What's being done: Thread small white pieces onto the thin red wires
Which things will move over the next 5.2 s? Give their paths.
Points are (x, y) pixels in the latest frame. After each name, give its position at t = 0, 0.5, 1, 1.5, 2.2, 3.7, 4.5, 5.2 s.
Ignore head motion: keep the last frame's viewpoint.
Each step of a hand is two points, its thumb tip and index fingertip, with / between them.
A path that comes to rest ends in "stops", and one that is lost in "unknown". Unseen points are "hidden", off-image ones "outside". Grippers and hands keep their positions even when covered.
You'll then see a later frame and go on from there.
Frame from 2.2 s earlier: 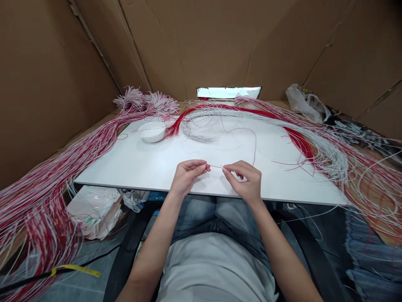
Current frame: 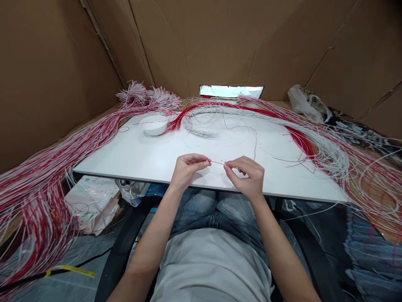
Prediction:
left hand: (210, 164)/(207, 160) (210, 164)/(207, 160) (211, 165)/(207, 161) (211, 165)/(207, 160) (211, 165)/(208, 160) (210, 165)/(206, 159) (219, 168)/(226, 159) (214, 164)/(217, 164)
right hand: (227, 166)/(224, 168) (227, 166)/(224, 168) (227, 166)/(225, 168) (227, 166)/(224, 168) (226, 167)/(223, 168) (226, 168)/(223, 170) (238, 158)/(236, 157) (237, 158)/(235, 159)

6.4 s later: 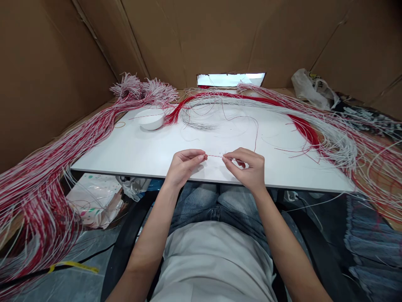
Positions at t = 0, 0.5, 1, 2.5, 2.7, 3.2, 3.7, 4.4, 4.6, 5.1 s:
left hand: (206, 158)/(204, 153) (206, 158)/(204, 154) (205, 158)/(204, 149) (214, 164)/(207, 142) (217, 163)/(219, 149) (214, 159)/(218, 159) (205, 155)/(203, 153) (206, 158)/(203, 154) stops
right hand: (226, 159)/(223, 161) (226, 158)/(223, 160) (225, 160)/(222, 161) (223, 161)/(219, 163) (234, 151)/(231, 152) (235, 151)/(233, 151) (227, 156)/(225, 158) (225, 159)/(223, 161) stops

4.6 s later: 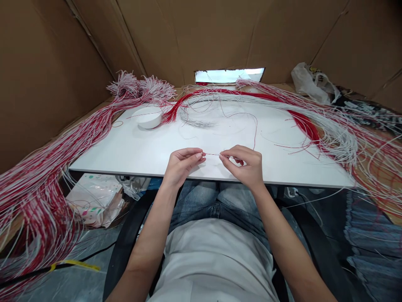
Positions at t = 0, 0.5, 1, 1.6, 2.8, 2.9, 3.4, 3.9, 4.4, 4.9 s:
left hand: (203, 156)/(202, 151) (205, 157)/(202, 151) (205, 157)/(202, 151) (208, 159)/(204, 145) (213, 152)/(213, 150) (207, 152)/(206, 149) (205, 155)/(203, 150) stops
right hand: (222, 157)/(220, 159) (222, 158)/(219, 160) (222, 158)/(219, 160) (220, 159)/(217, 160) (232, 148)/(229, 149) (228, 151)/(225, 152) (223, 156)/(220, 158) stops

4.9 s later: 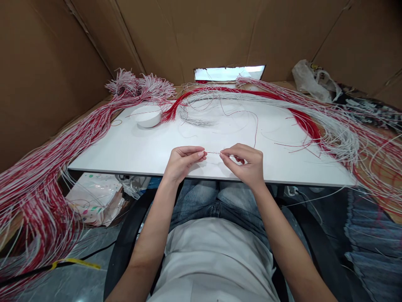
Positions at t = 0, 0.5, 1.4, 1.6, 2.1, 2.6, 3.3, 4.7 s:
left hand: (205, 154)/(203, 149) (205, 155)/(203, 150) (204, 155)/(201, 150) (204, 155)/(201, 150) (205, 156)/(202, 150) (206, 158)/(203, 151) (216, 154)/(219, 148) (205, 155)/(204, 149)
right hand: (224, 155)/(220, 157) (223, 154)/(220, 157) (223, 156)/(220, 159) (223, 157)/(219, 159) (223, 158)/(219, 159) (222, 158)/(218, 159) (233, 146)/(231, 147) (223, 156)/(220, 157)

